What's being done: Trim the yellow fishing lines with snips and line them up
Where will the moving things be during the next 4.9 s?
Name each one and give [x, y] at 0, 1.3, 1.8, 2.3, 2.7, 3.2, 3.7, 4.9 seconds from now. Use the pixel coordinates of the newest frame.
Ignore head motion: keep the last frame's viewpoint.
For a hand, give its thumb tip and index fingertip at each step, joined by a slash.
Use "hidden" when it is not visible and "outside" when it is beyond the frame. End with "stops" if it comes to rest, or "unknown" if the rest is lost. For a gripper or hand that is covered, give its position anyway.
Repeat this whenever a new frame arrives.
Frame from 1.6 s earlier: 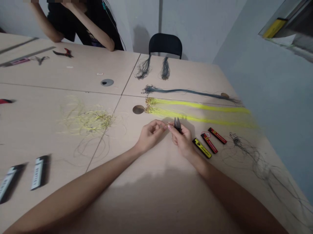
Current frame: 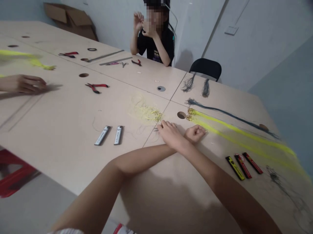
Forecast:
white lighter: [118, 135] [177, 133] [213, 134] [209, 137] [208, 137] [210, 135] [215, 135] [215, 135]
right hand: [161, 130]/[158, 130] [172, 137]/[171, 133] [216, 125]/[211, 134] [210, 127]/[211, 137] [208, 128]/[210, 137] [213, 126]/[208, 136] [210, 128]/[207, 130] [209, 129]/[209, 133]

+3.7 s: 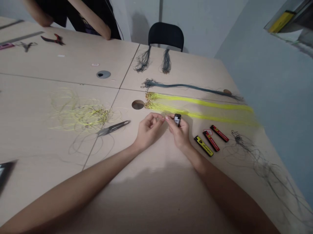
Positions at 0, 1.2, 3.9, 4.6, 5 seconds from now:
white lighter: [177, 122] [179, 120] [163, 145] stops
single yellow fishing line: [165, 118] [165, 121] [199, 112] hidden hidden
left hand: [166, 118]/[162, 120] [165, 119]/[162, 124] [146, 103]/[146, 106] [146, 104]/[143, 105] [141, 102]/[141, 104]
right hand: [166, 117]/[167, 118] [167, 117]/[170, 121] [249, 118]/[247, 122] [169, 106]/[163, 105] [158, 108]/[152, 106]

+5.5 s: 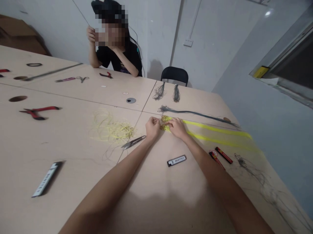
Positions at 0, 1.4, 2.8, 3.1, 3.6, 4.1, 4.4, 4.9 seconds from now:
left hand: [158, 122]/[158, 122] [159, 120]/[160, 120] [159, 119]/[160, 122] [159, 119]/[160, 122] [176, 131]/[176, 123] [177, 134]/[178, 125] [177, 134]/[179, 126] [175, 134]/[178, 132]
right hand: [170, 124]/[163, 125] [191, 126]/[184, 126] [200, 126]/[194, 127] [203, 127]/[198, 130] [197, 128]/[189, 127] [189, 126]/[182, 125] [194, 125]/[188, 126] [204, 126]/[199, 128]

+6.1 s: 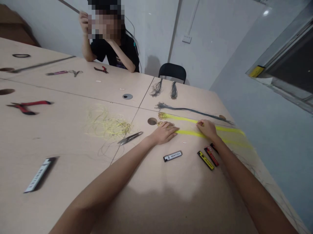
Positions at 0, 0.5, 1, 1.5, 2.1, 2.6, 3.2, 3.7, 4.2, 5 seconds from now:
bundle of yellow fishing lines: [197, 134] [197, 134] [197, 134] [197, 134] [197, 134] [197, 134] [197, 134] [185, 132] [186, 133] [195, 135]
left hand: [176, 134]/[179, 128] [177, 136]/[179, 130] [177, 136]/[180, 130] [177, 137]/[179, 129] [177, 137]/[180, 130] [177, 136]/[175, 136] [175, 133]/[177, 131] [175, 132]/[175, 129] [175, 131]/[176, 129] [177, 131]/[176, 132]
right hand: [198, 125]/[196, 126] [193, 125]/[193, 127] [193, 122]/[192, 124] [189, 124]/[189, 126] [195, 119]/[191, 119] [195, 127]/[190, 128] [187, 129]/[185, 124] [182, 133]/[182, 126] [178, 132]/[178, 134] [199, 135]/[196, 136]

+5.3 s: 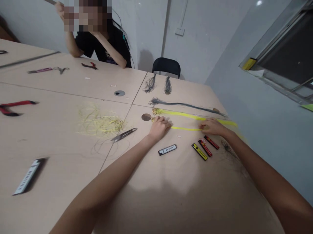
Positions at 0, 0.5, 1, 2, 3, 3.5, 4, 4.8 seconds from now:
left hand: [171, 125]/[170, 127] [171, 125]/[170, 127] [171, 125]/[170, 127] [167, 119]/[169, 117] [114, 128]/[113, 129] [116, 129]/[119, 130] [114, 131]/[115, 130] [118, 119]/[118, 120]
right hand: [204, 129]/[201, 130] [218, 130]/[217, 131] [236, 132]/[236, 135] [122, 227]/[125, 229] [124, 223]/[126, 230] [123, 223]/[126, 227] [124, 221]/[126, 227] [124, 220]/[126, 226]

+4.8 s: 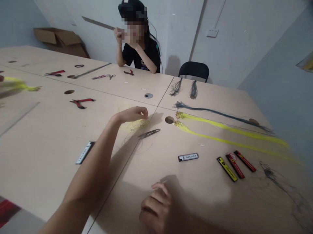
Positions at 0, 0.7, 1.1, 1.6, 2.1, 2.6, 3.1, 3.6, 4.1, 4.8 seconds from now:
single yellow fishing line: hidden [146, 124] [149, 125] [154, 123] [150, 115] [167, 112] [183, 102] [187, 116] [179, 125] [186, 117]
left hand: [146, 118]/[146, 119] [147, 123]/[146, 124] [149, 126]/[147, 126] [152, 124]/[152, 125] [137, 112]/[142, 111] [147, 114]/[152, 116] [124, 106]/[129, 107] [178, 112]/[177, 115] [180, 125]/[174, 132] [178, 112]/[178, 117]
right hand: [143, 213]/[143, 219] [158, 140]/[155, 136] [151, 127]/[150, 128] [159, 124]/[157, 125] [168, 119]/[166, 121] [194, 112]/[192, 116] [267, 102]/[266, 106] [195, 118]/[195, 123] [187, 129]/[188, 135] [189, 120]/[189, 124]

